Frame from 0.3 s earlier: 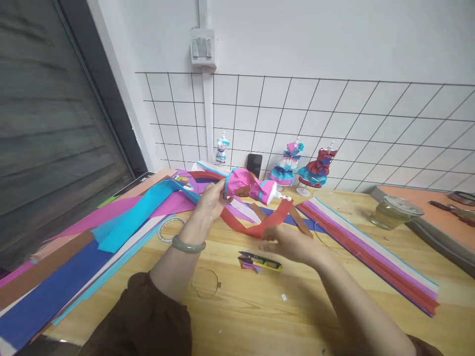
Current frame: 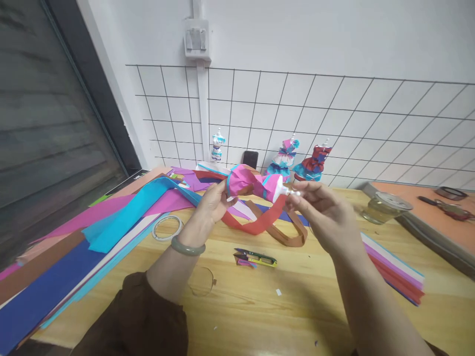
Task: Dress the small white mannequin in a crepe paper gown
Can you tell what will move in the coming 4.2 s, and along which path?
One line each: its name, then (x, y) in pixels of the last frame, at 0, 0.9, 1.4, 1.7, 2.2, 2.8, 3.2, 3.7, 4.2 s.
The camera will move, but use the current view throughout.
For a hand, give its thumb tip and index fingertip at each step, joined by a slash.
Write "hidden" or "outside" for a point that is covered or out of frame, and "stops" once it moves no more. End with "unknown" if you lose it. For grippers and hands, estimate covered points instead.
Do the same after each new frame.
small white mannequin in pink crepe paper gown with brown sash: (243, 183) (312, 236) (289, 249) (281, 254) (273, 249) (272, 251) (271, 251) (271, 250) (272, 237)
left hand: (236, 178)/(236, 182) (307, 273)/(320, 259) (291, 213)/(284, 207) (294, 226)/(290, 197) (283, 214)/(281, 190) (282, 211)/(282, 189) (281, 215)/(279, 185) (281, 210)/(277, 202) (285, 217)/(280, 209)
right hand: (291, 197)/(291, 188) (371, 171)/(355, 181) (315, 189)/(306, 201) (304, 196)/(289, 200) (287, 215)/(284, 185) (289, 211)/(286, 186) (287, 211)/(284, 187) (288, 209)/(287, 182) (292, 198)/(295, 176)

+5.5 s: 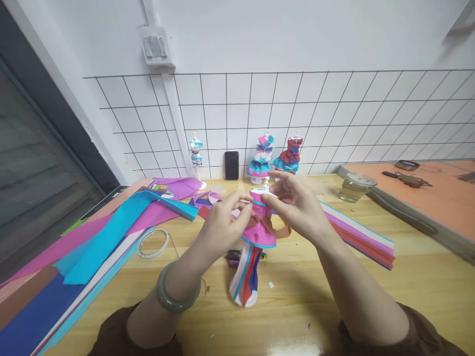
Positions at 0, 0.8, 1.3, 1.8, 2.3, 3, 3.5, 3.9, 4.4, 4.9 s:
small white mannequin in pink crepe paper gown with brown sash: (255, 238) (248, 241) (249, 242) (248, 240) (253, 230) (254, 225) (257, 225) (256, 224) (256, 219) (248, 220)
left hand: (254, 208)/(256, 202) (258, 220)/(255, 187) (249, 217)/(248, 182) (255, 220)/(254, 186) (254, 204)/(253, 209) (261, 216)/(262, 212) (254, 213)/(259, 215) (265, 215)/(263, 214) (268, 217)/(253, 213) (262, 211)/(252, 203)
right hand: (263, 195)/(265, 175) (257, 201)/(257, 178) (256, 201)/(259, 177) (259, 199)/(262, 175) (266, 192)/(273, 170) (268, 189)/(276, 168) (266, 192)/(274, 170) (264, 192)/(272, 171) (271, 187)/(267, 176) (268, 192)/(260, 179)

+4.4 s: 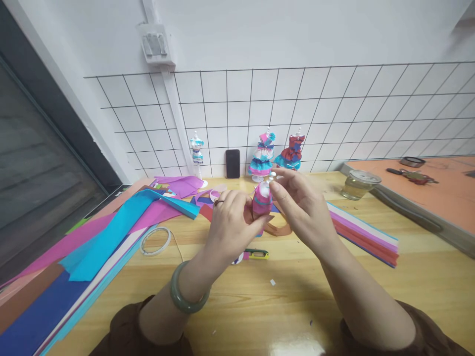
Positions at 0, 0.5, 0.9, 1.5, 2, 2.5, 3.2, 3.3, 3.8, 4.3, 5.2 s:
small white mannequin in pink crepe paper gown with brown sash: (257, 217) (249, 218) (239, 216) (235, 217) stops
left hand: (269, 215)/(254, 210) (263, 209)/(253, 201) (241, 193)/(241, 191) (234, 190)/(238, 188) (228, 189)/(233, 191) (227, 189)/(233, 192) (236, 195)/(230, 177) (235, 194)/(227, 173) (237, 203)/(240, 188) (228, 194)/(231, 176) (229, 194)/(228, 178)
right hand: (272, 185)/(268, 173) (269, 190)/(261, 177) (261, 192)/(259, 181) (243, 212)/(244, 189) (246, 206)/(245, 193) (244, 205)/(241, 195) (244, 205)/(243, 192) (244, 204)/(244, 191) (246, 198)/(242, 196) (246, 200)/(243, 194) (243, 203)/(241, 194)

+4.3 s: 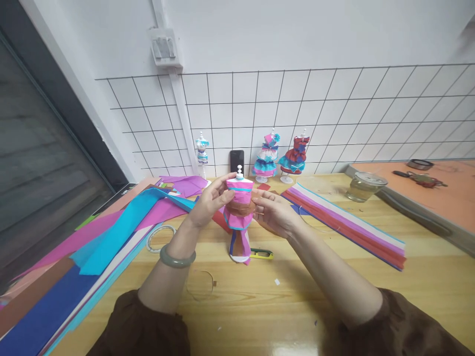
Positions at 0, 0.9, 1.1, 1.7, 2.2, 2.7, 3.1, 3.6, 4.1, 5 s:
left hand: (235, 193)/(237, 175) (236, 192)/(235, 177) (235, 192)/(234, 176) (233, 185)/(229, 174) (235, 186)/(230, 174) (234, 185)/(229, 175) (234, 186)/(231, 175) (236, 188)/(232, 173) (225, 179)/(223, 165) (219, 206)/(213, 192)
right hand: (251, 199)/(248, 193) (248, 202)/(246, 194) (248, 204)/(248, 194) (248, 205)/(246, 196) (248, 208)/(241, 204) (248, 209)/(242, 208) (248, 210)/(242, 207) (248, 211)/(240, 210) (247, 212)/(241, 211) (241, 218)/(237, 219)

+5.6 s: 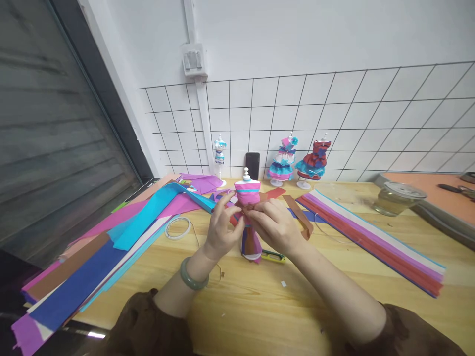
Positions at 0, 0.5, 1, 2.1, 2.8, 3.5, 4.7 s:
small white mannequin in pink crepe paper gown with brown sash: (249, 217) (251, 217) (251, 217) (250, 216) (245, 218) (238, 221) (245, 218)
left hand: (241, 217)/(242, 210) (244, 217)/(249, 212) (244, 216)/(246, 214) (242, 216)/(244, 214) (250, 214)/(250, 205) (238, 206)/(223, 207) (245, 223)/(240, 221)
right hand: (251, 218)/(246, 216) (254, 218)/(249, 216) (261, 214)/(257, 212) (273, 207)/(262, 199) (266, 212)/(254, 210) (257, 219)/(243, 214) (260, 213)/(255, 214)

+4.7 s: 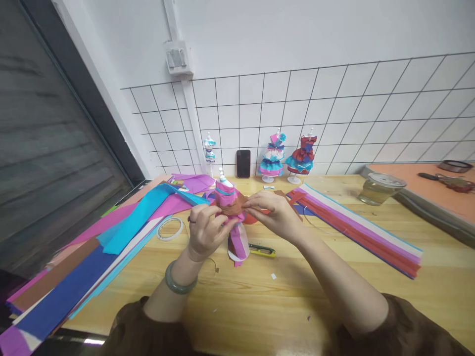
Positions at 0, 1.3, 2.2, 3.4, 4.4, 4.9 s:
left hand: (233, 220)/(227, 218) (236, 218)/(238, 211) (236, 219)/(241, 217) (234, 213)/(234, 198) (233, 214)/(232, 207) (231, 214)/(232, 215)
right hand: (246, 210)/(242, 210) (248, 211)/(247, 213) (250, 209)/(243, 209) (250, 204)/(251, 207) (248, 208)/(244, 210) (249, 206)/(247, 210)

